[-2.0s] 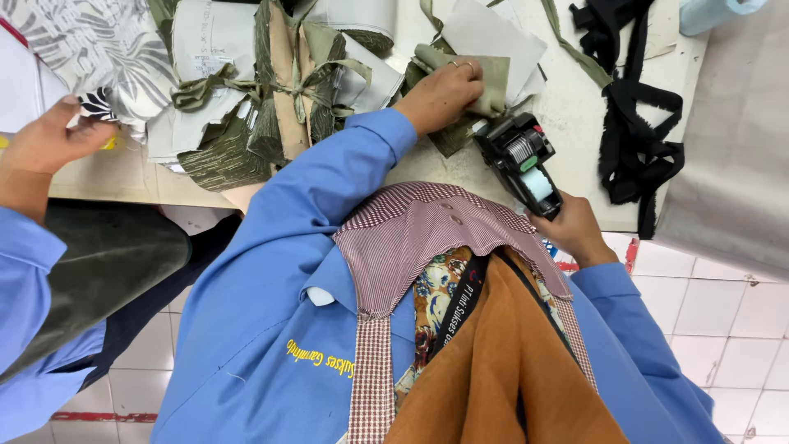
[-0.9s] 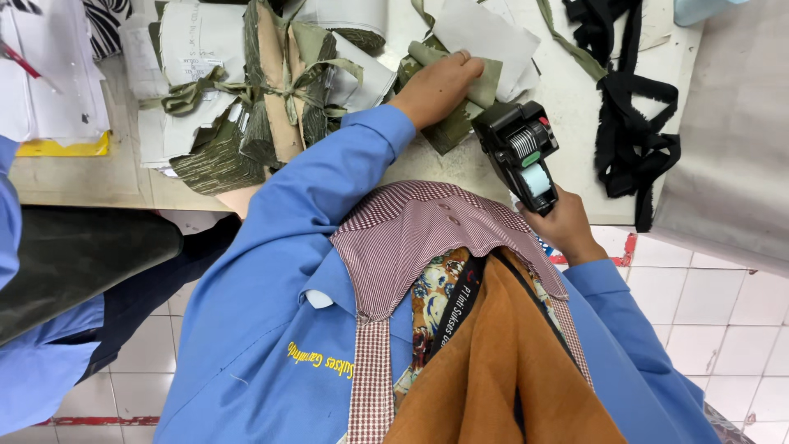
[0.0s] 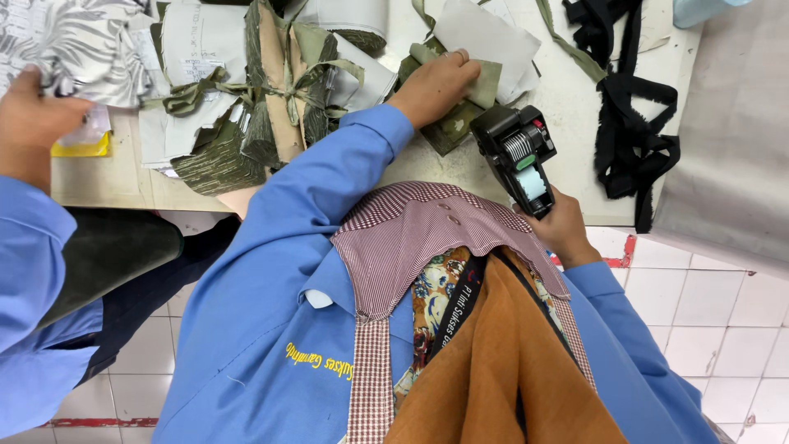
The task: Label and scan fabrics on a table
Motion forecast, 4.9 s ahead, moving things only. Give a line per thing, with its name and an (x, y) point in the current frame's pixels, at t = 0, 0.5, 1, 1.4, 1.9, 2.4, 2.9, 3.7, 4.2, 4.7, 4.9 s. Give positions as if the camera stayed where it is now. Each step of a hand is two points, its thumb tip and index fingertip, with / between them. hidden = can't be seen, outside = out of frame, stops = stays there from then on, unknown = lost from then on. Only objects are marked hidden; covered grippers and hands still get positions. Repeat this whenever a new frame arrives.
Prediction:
black label gun: (517, 155) (512, 154) (514, 158) (506, 154) (602, 128) (601, 100) stops
small green camouflage fabric stack: (464, 89) (467, 85) (458, 81) (460, 81) (470, 81) (490, 97) (495, 100) (450, 169) (481, 146) (483, 148) (492, 140)
olive fabric tie strip: (423, 17) (423, 17) (423, 17) (423, 17) (423, 17) (448, 42) (467, 60) (444, 139) (480, 135) (471, 144) (465, 137)
left hand: (457, 84)/(463, 78) (464, 85)/(460, 76) (455, 131)/(436, 127) (443, 137)/(435, 133) (442, 157)/(453, 128) (505, 4)/outside (474, 73)/(448, 21) (432, 146)/(396, 130) (474, 130)/(454, 69) (418, 150)/(440, 130) (449, 148)/(451, 123)
right hand: (514, 208)/(530, 199) (510, 210)/(525, 201) (510, 209)/(524, 194) (516, 210)/(532, 203) (579, 170)/(582, 179) (558, 180)/(598, 148) (543, 243)/(552, 220) (482, 134)/(499, 131) (494, 145)/(517, 112) (512, 172)/(496, 161) (476, 151)/(478, 130)

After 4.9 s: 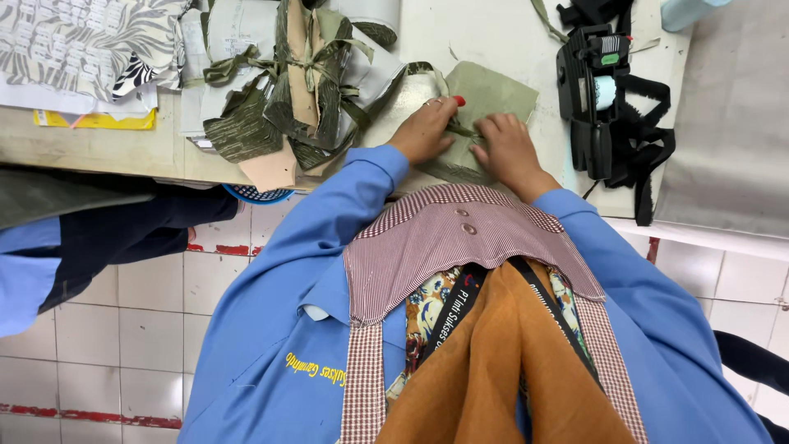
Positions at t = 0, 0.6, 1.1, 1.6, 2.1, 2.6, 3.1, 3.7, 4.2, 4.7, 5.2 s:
small green camouflage fabric stack: (483, 117) (491, 110) (491, 110) (491, 110) (481, 94) (463, 124) (464, 129) (449, 125) (429, 127) (444, 131) (448, 140)
olive fabric tie strip: (466, 131) (501, 136) (544, 141) (532, 163) (486, 114) (479, 150) (481, 128) (473, 113) (455, 145) (499, 128) (487, 124)
left hand: (451, 141)/(453, 116) (434, 97)/(442, 88) outside unknown
right hand: (477, 145)/(478, 125) (554, 165)/(553, 159) (544, 168)/(542, 167) (535, 175)/(534, 175) (504, 125)/(513, 87) (494, 159)/(492, 156) (484, 144)/(494, 135) (522, 122)/(533, 144) (476, 141)/(483, 153) (518, 149)/(524, 163) (495, 123)/(489, 111)

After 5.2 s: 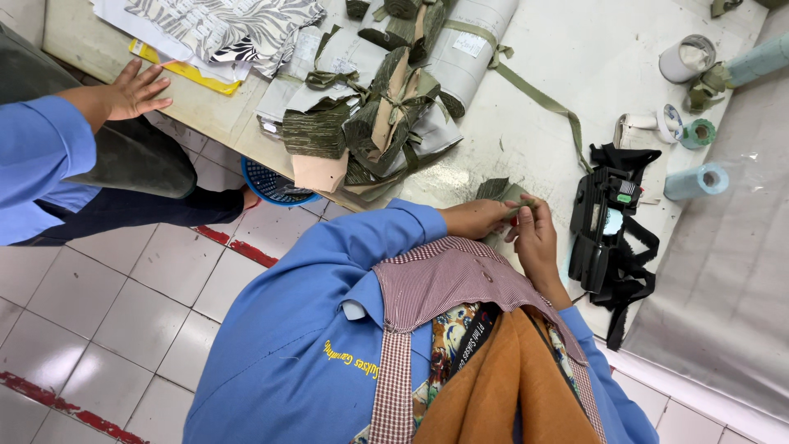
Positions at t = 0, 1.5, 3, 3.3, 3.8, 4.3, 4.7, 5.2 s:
small green camouflage fabric stack: (496, 203) (504, 206) (353, 109) (362, 77) (355, 75) (357, 69) stops
large green fabric bundle with white paper cover: (472, 49) (472, 49) (472, 40) (473, 36) (496, 47) (545, 135) (527, 142) (562, 144)
olive fabric tie strip: (518, 207) (514, 223) (370, 73) (375, 54) (367, 50) (366, 43) stops
green camouflage tie strip: (473, 30) (473, 30) (466, 35) (467, 36) (497, 31) (539, 124) (533, 142) (574, 126)
left hand: (510, 222)/(507, 222) (500, 231)/(523, 212) (374, 91)/(336, 58) (375, 88)/(344, 50) (370, 55)/(337, 47) (377, 61)/(354, 48) (446, 150)/(440, 123) (483, 207)/(486, 179)
right hand: (529, 208)/(525, 197) (505, 230)/(503, 225) (457, 109)/(470, 60) (445, 118)/(464, 67) (521, 110)/(538, 75) (595, 187)/(621, 170) (562, 206)/(551, 196) (535, 216)/(572, 199)

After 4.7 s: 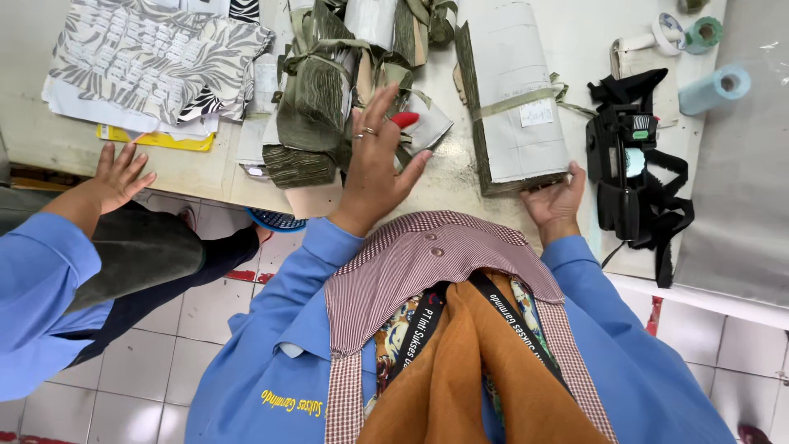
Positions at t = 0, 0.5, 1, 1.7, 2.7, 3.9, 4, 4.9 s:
large green fabric bundle with white paper cover: (512, 101) (548, 98) (508, 138) (507, 126) (499, 136) (501, 132) (502, 131) (514, 141)
green camouflage tie strip: (518, 101) (554, 78) (498, 143) (478, 130) (620, 164) (546, 189) (543, 187) (604, 170)
left hand: (429, 150)/(415, 124) (486, 189)/(480, 160) (475, 183)/(476, 153) (470, 187)/(479, 171) (460, 181)/(493, 162) (459, 186)/(479, 156) (461, 186)/(481, 154) (487, 211)/(484, 158)
right hand: (567, 159)/(552, 150) (542, 182)/(576, 154) (504, 228)/(499, 214) (487, 137)/(491, 134) (743, 161)/(749, 163) (557, 100)/(550, 99) (550, 110)/(549, 107) (548, 149)/(556, 137)

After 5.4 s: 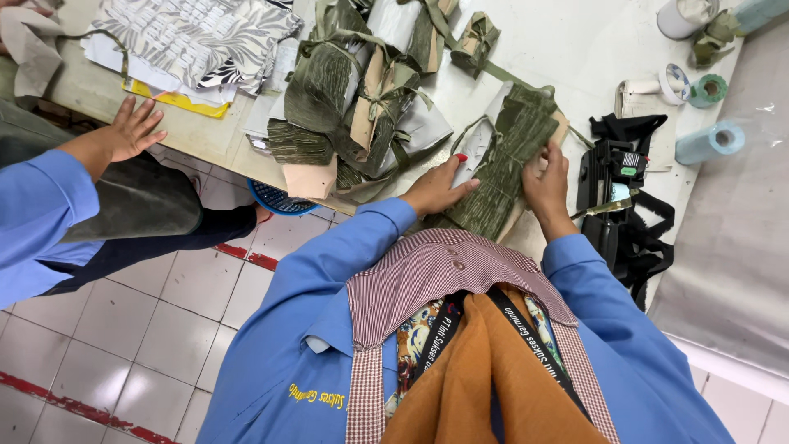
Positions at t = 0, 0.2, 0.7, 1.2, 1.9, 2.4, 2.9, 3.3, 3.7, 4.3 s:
large green fabric bundle with white paper cover: (503, 160) (503, 158) (496, 157) (484, 133) (481, 147) (496, 158) (506, 159) (506, 161) (542, 156) (574, 77)
left hand: (478, 183)/(464, 162) (477, 180)/(462, 161) (483, 186)/(466, 162) (479, 172)/(456, 150) (454, 175)/(439, 143) (490, 175)/(465, 150) (507, 185)/(476, 164) (520, 180)/(484, 167) (486, 184)/(489, 187) (610, 137)/(593, 140)
right hand: (530, 166)/(545, 161) (505, 162)/(562, 149) (531, 179)/(528, 183) (488, 172)/(477, 161) (458, 213)/(467, 175) (462, 240)/(507, 184) (472, 231)/(499, 212) (496, 218)/(510, 209) (540, 185)/(554, 184) (634, 50)/(627, 62)

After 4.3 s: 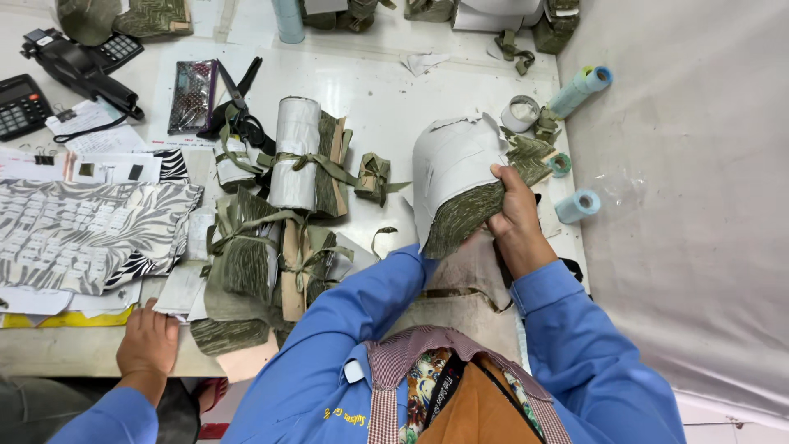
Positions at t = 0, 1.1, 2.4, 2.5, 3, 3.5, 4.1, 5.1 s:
black label gun: (525, 275) (525, 275) (529, 271) (528, 268) (530, 288) (526, 255) (562, 409) (519, 360)
large green fabric bundle with white paper cover: (459, 183) (437, 262) (435, 268) stops
left hand: (504, 216)/(491, 215) (399, 239)/(368, 227) (447, 303)/(442, 270) (446, 302)/(439, 269) (447, 303)/(441, 269) (420, 332)/(417, 325) outside/(564, 361) (510, 387)/(516, 322)
right hand: (495, 165)/(493, 170) (472, 313)/(467, 316) (532, 290)/(527, 283) (531, 288)/(528, 286) (524, 266)/(517, 244) (519, 289)/(535, 286) (605, 422)/(579, 375) (571, 361)/(557, 371)

